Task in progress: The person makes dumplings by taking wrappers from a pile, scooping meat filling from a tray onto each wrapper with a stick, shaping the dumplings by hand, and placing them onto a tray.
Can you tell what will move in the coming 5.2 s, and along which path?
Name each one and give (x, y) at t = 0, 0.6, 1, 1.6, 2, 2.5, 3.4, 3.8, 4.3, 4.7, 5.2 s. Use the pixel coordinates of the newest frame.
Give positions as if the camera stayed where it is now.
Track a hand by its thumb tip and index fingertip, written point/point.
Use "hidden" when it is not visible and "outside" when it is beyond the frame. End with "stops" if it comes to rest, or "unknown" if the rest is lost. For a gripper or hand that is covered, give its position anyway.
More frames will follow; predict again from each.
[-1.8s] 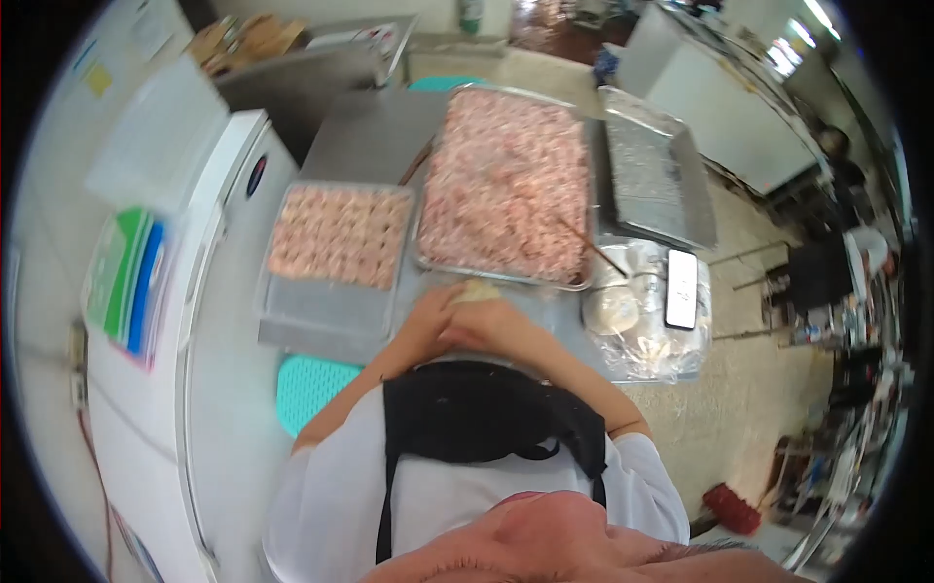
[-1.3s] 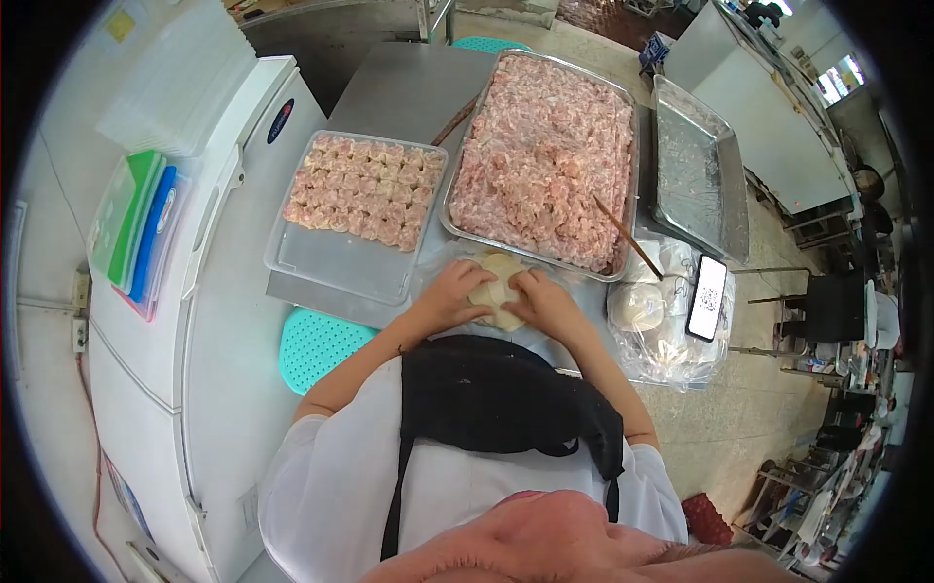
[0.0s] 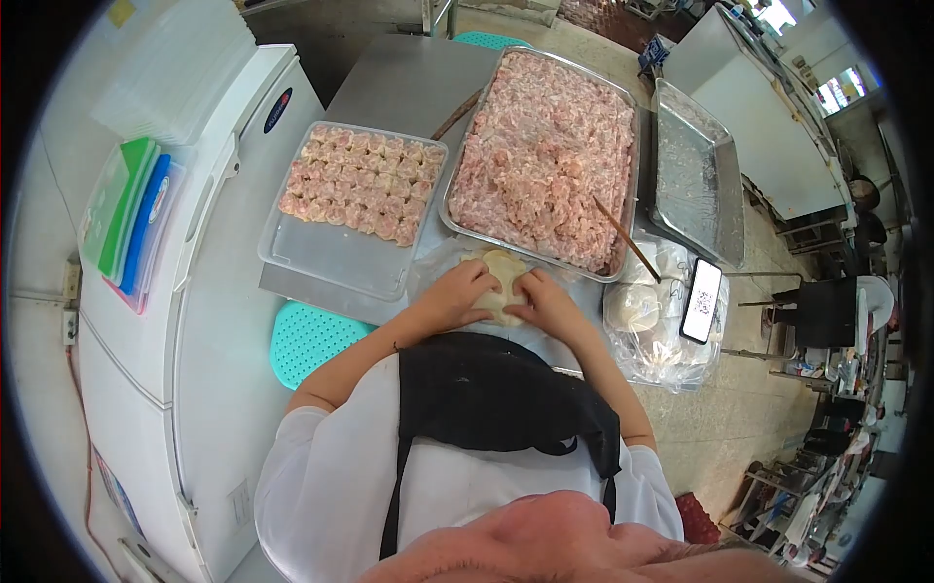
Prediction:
left hand: (491, 306)/(493, 286) (495, 307)/(494, 281) (490, 278)/(488, 275) (482, 270)/(483, 262) (471, 263)/(472, 246) (495, 271)/(496, 249) (454, 267)/(461, 231) (512, 298)/(508, 276) (486, 269)/(484, 267) (515, 284)/(512, 277) (500, 270)/(504, 274)
right hand: (511, 301)/(519, 291) (515, 293)/(520, 284) (505, 288)/(514, 281) (506, 279)/(507, 280) (517, 283)/(519, 287) (508, 275)/(507, 275) (539, 278)/(545, 284) (512, 274)/(517, 283) (528, 267)/(527, 273) (525, 266)/(520, 275) (511, 280)/(512, 278)

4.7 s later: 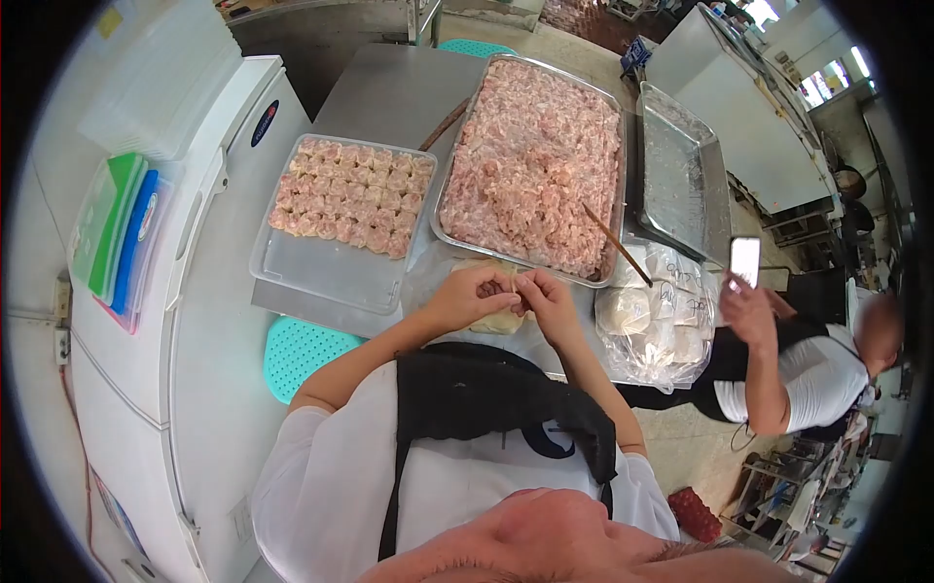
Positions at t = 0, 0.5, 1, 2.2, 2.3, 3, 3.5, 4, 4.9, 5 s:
left hand: (510, 294)/(506, 287) (494, 281)/(498, 284) (498, 281)/(501, 287) (484, 302)/(488, 283) (483, 298)/(488, 279) (490, 315)/(502, 291) (502, 304)/(500, 291) (467, 285)/(466, 277) (507, 314)/(508, 300) (501, 310)/(503, 300)
right hand: (519, 276)/(514, 285) (505, 290)/(506, 288) (513, 286)/(510, 287) (505, 307)/(516, 285) (499, 311)/(510, 286) (541, 312)/(540, 299) (542, 297)/(544, 306) (523, 302)/(521, 310) (610, 260)/(609, 242) (617, 262)/(613, 241)

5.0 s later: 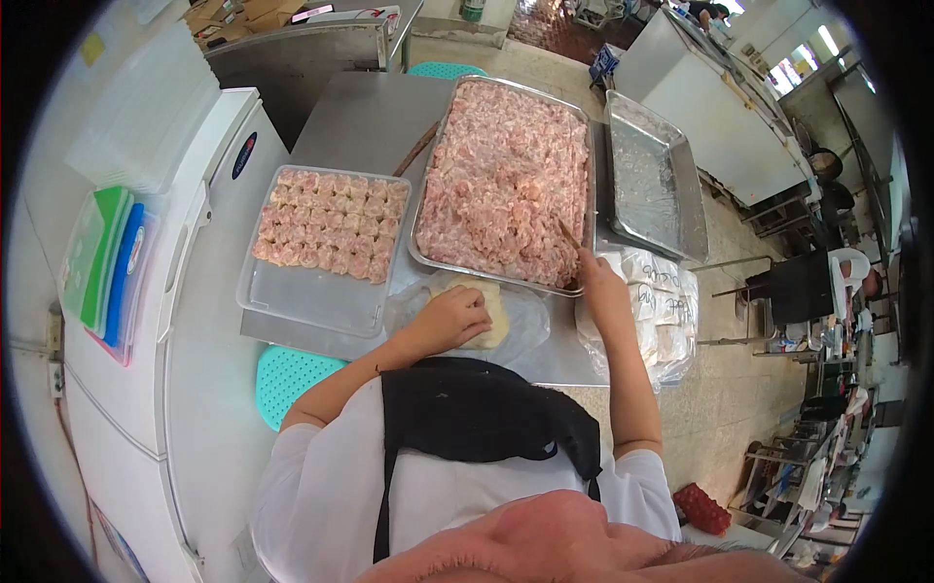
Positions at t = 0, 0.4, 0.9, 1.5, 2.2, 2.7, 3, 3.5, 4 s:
wooden spatula stick: (578, 245) (559, 264) (542, 247) (556, 249) (542, 268) (524, 278) (543, 279) (557, 265) (574, 256)
round dumpling wrapper: hidden hidden (476, 301) (471, 304) (469, 299) (489, 258) (479, 263) (498, 209) (488, 210)
left hand: (481, 325)/(482, 315) (467, 321)/(469, 311) (456, 284)/(459, 281) (465, 311)/(463, 291) (456, 297)/(455, 291) (474, 236)/(481, 237) (470, 222)/(488, 216) (479, 182)/(496, 177) (450, 171)/(487, 167)
right hand: (591, 269)/(586, 249) (571, 264)/(579, 261) (559, 251)/(568, 253) (571, 250)/(584, 252) (555, 271)/(561, 271) (544, 276)/(541, 288) (551, 269)/(538, 283) (565, 257)/(551, 271) (586, 282)/(583, 263)

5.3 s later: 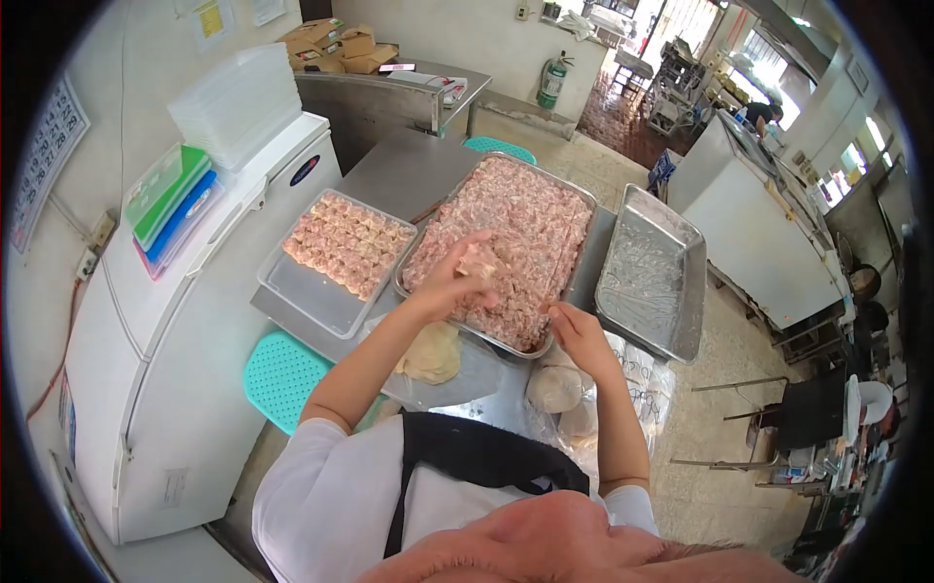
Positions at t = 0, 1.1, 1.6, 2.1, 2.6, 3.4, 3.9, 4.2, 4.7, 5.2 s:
wooden spatula stick: (537, 300) (505, 313) (506, 309) (389, 275) (419, 300) (452, 329) (511, 333) (523, 335) (522, 273) (529, 316)
round dumpling wrapper: (477, 264) (460, 285) (430, 267) (368, 254) (287, 242) (366, 303) (358, 301) stops
left hand: (485, 270)/(488, 241) (469, 300)/(478, 271) (426, 284)/(434, 256) (361, 270)/(368, 249) (282, 245)/(281, 224) (360, 308)/(366, 271) (351, 313)/(362, 281) (413, 341)/(423, 322) (432, 352)/(433, 335) (437, 344)/(437, 335)
right hand: (557, 304)/(549, 302) (525, 333)/(521, 318) (524, 325)/(525, 318) (401, 297)/(412, 286) (423, 320)/(429, 312) (461, 351)/(465, 342) (520, 345)/(524, 332) (532, 337)/(545, 339) (533, 273)/(547, 278) (543, 321)/(555, 326)

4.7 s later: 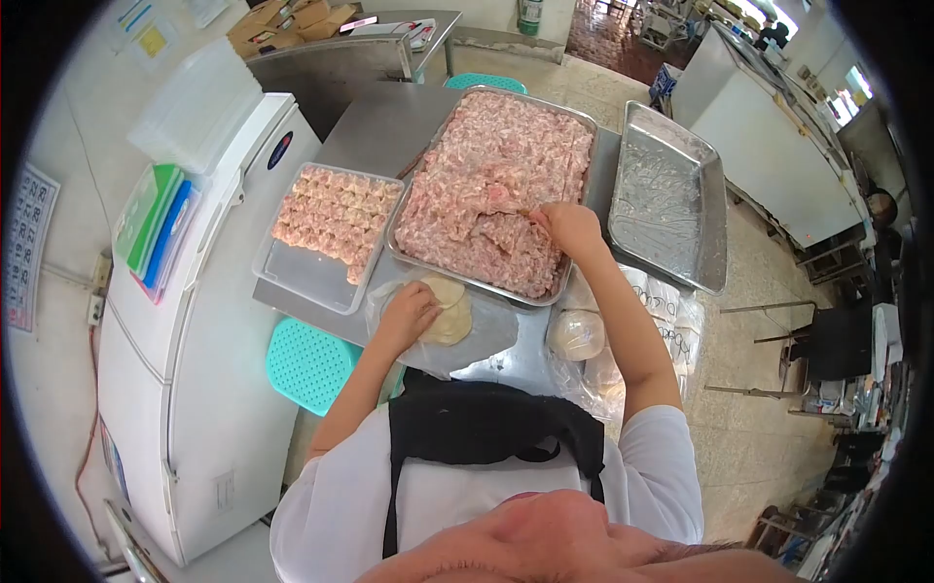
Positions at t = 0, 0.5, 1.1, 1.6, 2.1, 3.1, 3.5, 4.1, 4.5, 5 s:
wooden spatula stick: (522, 213) (537, 260) (527, 249) (512, 266) (495, 249) (492, 262) (505, 240) (509, 244) (535, 243) (500, 264)
round dumpling wrapper: (442, 294) (444, 298) (441, 291) (441, 275) (448, 233) (456, 238) (459, 229) (460, 229) (454, 234) (451, 247)
left hand: (438, 314)/(437, 295) (441, 305)/(441, 295) (434, 274)/(442, 273) (434, 256)/(448, 252) (410, 194)/(447, 183) (463, 256)/(463, 221) (473, 239)/(472, 223) (474, 246)/(472, 224) (476, 253)/(477, 214) (465, 269)/(462, 224)
right hand: (535, 212)/(551, 215) (553, 264)/(567, 268) (550, 254)/(560, 251) (529, 273)/(528, 279) (524, 278)/(524, 258) (519, 287)/(514, 271) (532, 266)/(526, 249) (546, 263)/(545, 249) (563, 269)/(557, 254) (533, 282)/(531, 266)

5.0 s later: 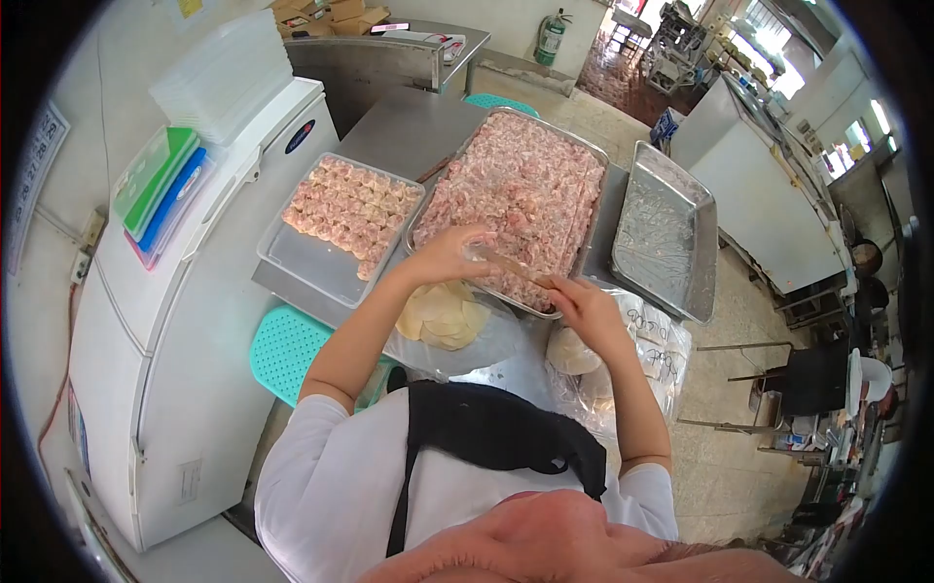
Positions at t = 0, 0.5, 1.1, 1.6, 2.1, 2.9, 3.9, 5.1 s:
wooden spatula stick: (524, 273) (462, 262) (445, 252) (460, 259) (562, 284) (546, 305) (527, 250) (509, 263)
round dumpling wrapper: (477, 252) (423, 244) (324, 246) (355, 259) stops
round dumpling wrapper: hidden hidden hidden hidden (430, 300) (466, 309) (504, 228) (476, 241)
left hand: (490, 273)/(490, 232) (437, 266)/(441, 241) (326, 254)/(329, 229) (355, 269)/(352, 222) (406, 294)/(416, 265) (470, 292)/(471, 291) (478, 195)/(510, 198) (492, 263)/(506, 245)
right hand: (554, 291)/(552, 277) (496, 287)/(497, 276) (453, 280)/(454, 272) (465, 286)/(465, 280) (580, 286)/(589, 288) (565, 309)/(571, 321) (542, 269)/(538, 267) (539, 283)/(535, 276)

